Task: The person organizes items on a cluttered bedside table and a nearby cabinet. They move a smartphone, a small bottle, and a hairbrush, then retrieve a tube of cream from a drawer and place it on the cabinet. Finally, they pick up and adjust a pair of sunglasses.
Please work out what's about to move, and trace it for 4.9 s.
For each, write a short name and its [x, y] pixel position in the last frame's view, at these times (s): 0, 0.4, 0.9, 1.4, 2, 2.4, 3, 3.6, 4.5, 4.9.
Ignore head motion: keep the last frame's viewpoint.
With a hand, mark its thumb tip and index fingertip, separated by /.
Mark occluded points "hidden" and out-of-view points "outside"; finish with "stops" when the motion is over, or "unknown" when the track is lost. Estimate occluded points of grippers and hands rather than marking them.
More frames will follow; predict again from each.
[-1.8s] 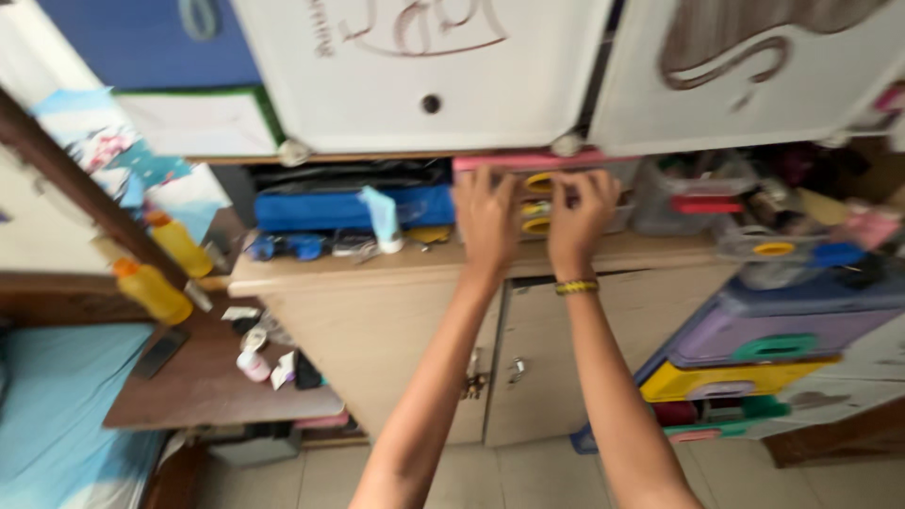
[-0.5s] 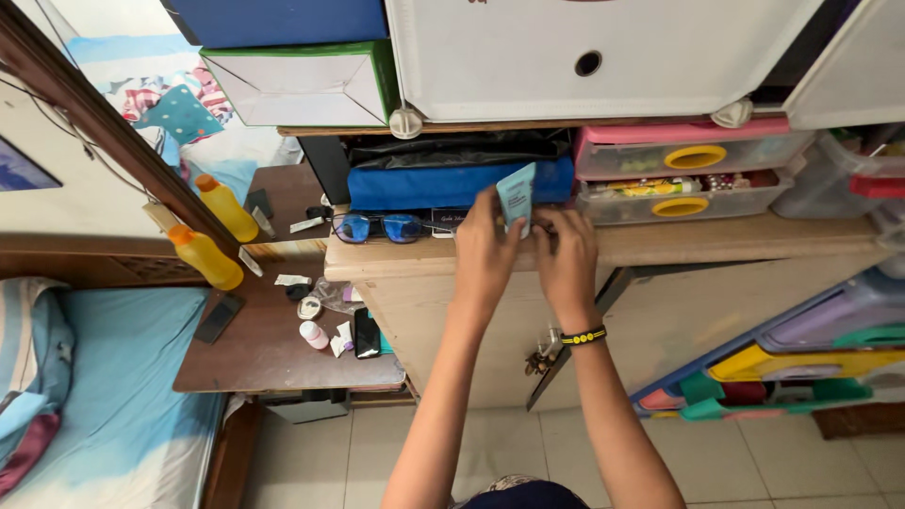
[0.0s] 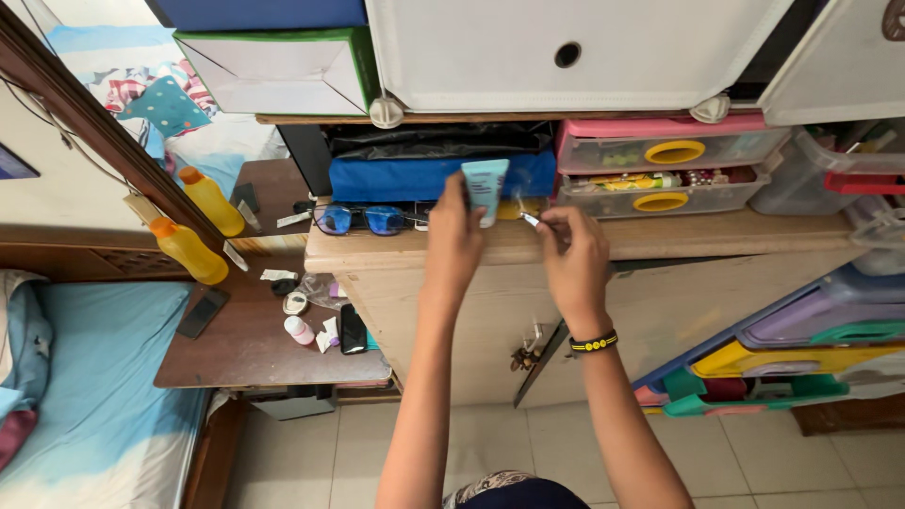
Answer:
light blue cream tube: [484, 189] [480, 188] [473, 182] [467, 179] [469, 181] [473, 189] [475, 185] [485, 195] [493, 265] [403, 444]
metal nail clipper: [532, 219] [524, 230] [519, 223] [519, 223] [519, 223] hidden hidden [528, 229] [512, 244] [512, 244]
left hand: [479, 206]/[467, 175] [478, 211]/[454, 164] [472, 196]/[437, 160] [489, 182]/[458, 157] [494, 186]/[463, 162] [491, 191]/[465, 147] [488, 188]/[463, 169] [456, 212]/[438, 208] [511, 244]/[491, 226] [423, 418]/[400, 404]
right hand: [540, 226]/[547, 214] [532, 236]/[539, 209] [531, 209]/[538, 194] [496, 169]/[502, 161] [507, 138]/[486, 132] [496, 167]/[494, 181] [514, 187]/[507, 167] [548, 234]/[547, 223] [586, 236]/[580, 220] [452, 435]/[419, 390]

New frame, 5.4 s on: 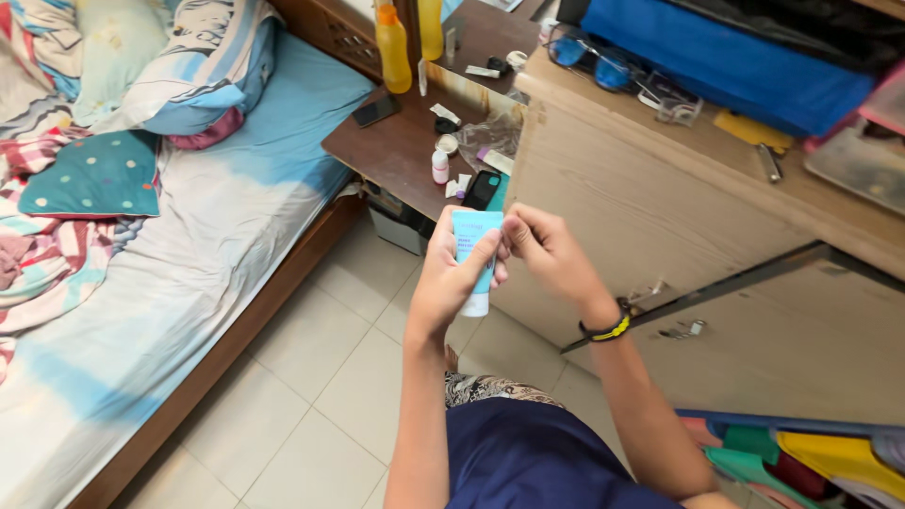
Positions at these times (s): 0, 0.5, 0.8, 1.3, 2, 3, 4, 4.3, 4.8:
light blue cream tube: [477, 257] [407, 311] [364, 232] [365, 160] [324, 135] [319, 132] [367, 152] [368, 174] [423, 182]
clear plastic wrapper scrap: hidden hidden hidden hidden hidden hidden [275, 111] [284, 118] [401, 201]
left hand: [494, 234]/[486, 225] [410, 275]/[405, 268] [341, 197]/[348, 198] [346, 149]/[351, 133] [270, 93]/[293, 106] [230, 91]/[235, 65] [283, 119]/[282, 119] [292, 121]/[294, 130] [337, 125]/[363, 107]
right hand: [516, 221]/[511, 236] [519, 82]/[521, 118] [403, 132]/[393, 152] [373, 113]/[380, 120] [309, 100]/[311, 105] [261, 106]/[263, 102] [274, 120]/[256, 105] [285, 130]/[268, 117] [433, 188]/[431, 187]

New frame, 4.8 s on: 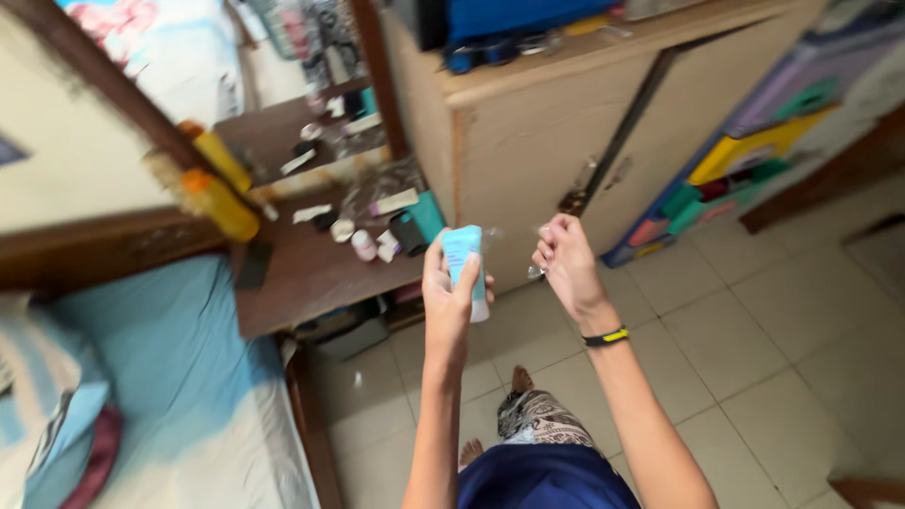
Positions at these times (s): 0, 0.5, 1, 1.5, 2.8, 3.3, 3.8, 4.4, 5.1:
light blue cream tube: [465, 269] [571, 104] [569, 14] hidden hidden outside stops
metal nail clipper: [618, 30] [618, 30] [618, 30] [618, 30] [618, 30] [618, 30] [618, 30] outside hidden
clear plastic wrapper scrap: [539, 266] [667, 164] [668, 14] [834, 202] hidden hidden hidden hidden hidden
left hand: [474, 256]/[455, 232] [630, 85]/[611, 76] outside [829, 186]/[816, 177] outside [739, 142]/[732, 145] outside/[590, 2] outside outside
right hand: [556, 229]/[555, 230] [677, 157]/[672, 158] [667, 18]/[666, 14] [841, 211]/[845, 209] outside [819, 132]/[771, 117] outside outside outside

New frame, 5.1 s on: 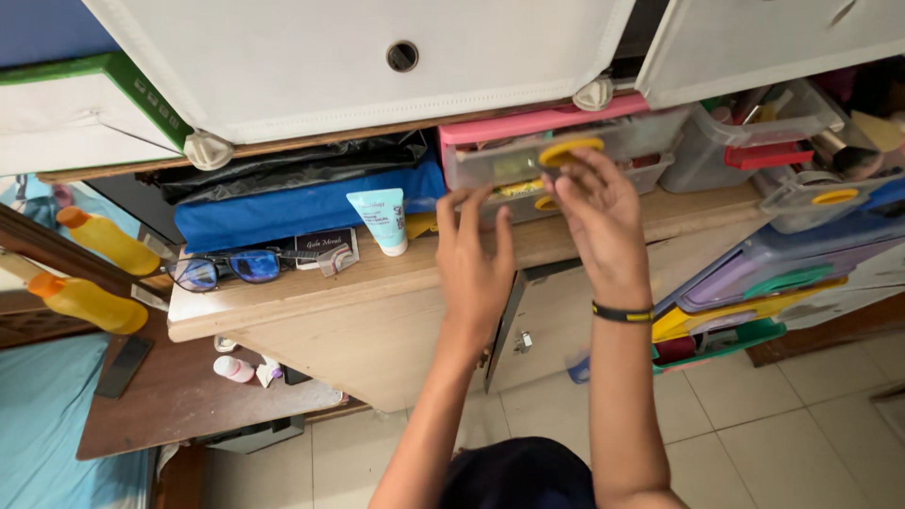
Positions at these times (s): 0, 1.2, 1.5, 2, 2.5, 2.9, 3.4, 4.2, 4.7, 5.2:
light blue cream tube: [382, 221] [382, 221] [382, 221] [374, 199] [349, 167] stops
black-framed glasses with blue lenses: [229, 269] [229, 269] [229, 269] [229, 269] [176, 235] [136, 227] [156, 231] [153, 228] [145, 233] [205, 221]
clear drawer with yellow handle: [568, 151] [581, 146] [550, 111] stops
small clear plastic clip: [335, 260] [335, 260] [335, 260] [335, 260] [295, 228] [262, 208] [262, 208] [262, 208] [262, 208] hidden
left hand: [502, 209]/[488, 183] [523, 231]/[510, 187] [313, 285]/[306, 281] [119, 267]/[87, 256] [105, 248]/[70, 224] [65, 237]/[61, 211] [106, 232]/[112, 218] [104, 246]/[94, 213] [88, 243]/[79, 214] [136, 230]/[136, 198]
right hand: [564, 181]/[572, 148] [549, 164]/[571, 168] [446, 241]/[460, 241] [352, 234]/[386, 213] [270, 242]/[291, 227] [264, 223]/[269, 212] [227, 227]/[226, 213] [239, 234]/[230, 213] [234, 231]/[230, 215] [295, 212]/[295, 200]

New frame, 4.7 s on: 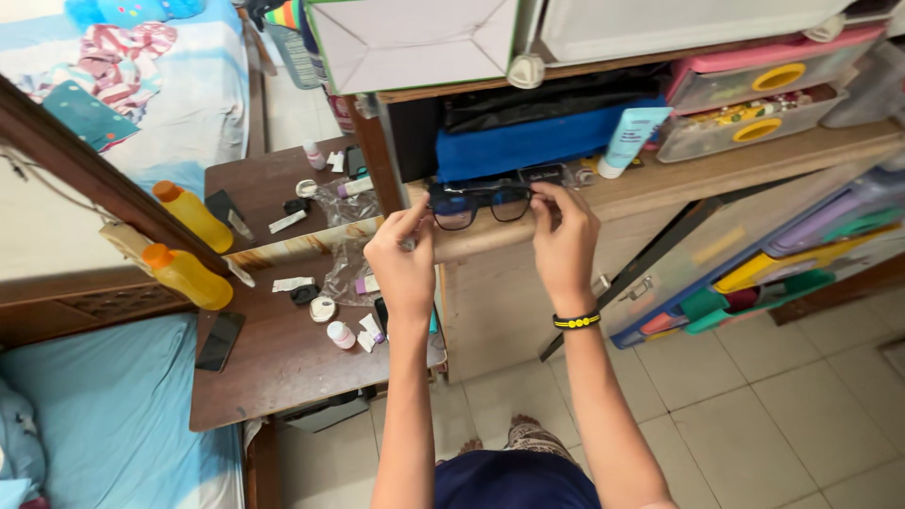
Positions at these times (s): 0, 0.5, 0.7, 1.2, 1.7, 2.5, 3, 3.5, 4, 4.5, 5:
black-framed glasses with blue lenses: [481, 204] [534, 189] [551, 184] [559, 187] [559, 184] [549, 184] stops
left hand: [429, 216]/[425, 190] [480, 200]/[484, 172] [496, 196]/[502, 167] [514, 205]/[502, 183] [478, 204]/[471, 187] [480, 202]/[476, 189] [486, 201]/[481, 185] [495, 174]/[484, 161] [520, 211]/[500, 176] [507, 203]/[497, 176] [519, 208]/[496, 166]
right hand: [537, 200]/[537, 185] [588, 179]/[586, 169] [606, 176]/[605, 164] [607, 178]/[605, 165] [609, 177]/[611, 161] [601, 179]/[604, 163] [603, 180]/[606, 164] [604, 180]/[606, 165] [601, 178]/[605, 162] [598, 173]/[598, 159] [597, 187]/[610, 165]

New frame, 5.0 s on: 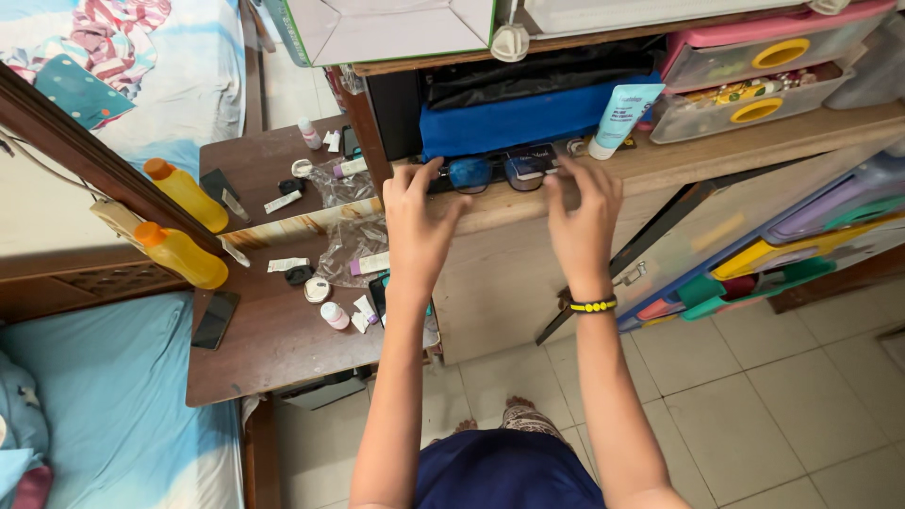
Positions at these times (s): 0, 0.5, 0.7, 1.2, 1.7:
right hand: [546, 180]/[558, 157] [532, 189]/[549, 153] [530, 189]/[553, 155] [530, 195]/[557, 163] [525, 189]/[549, 146]

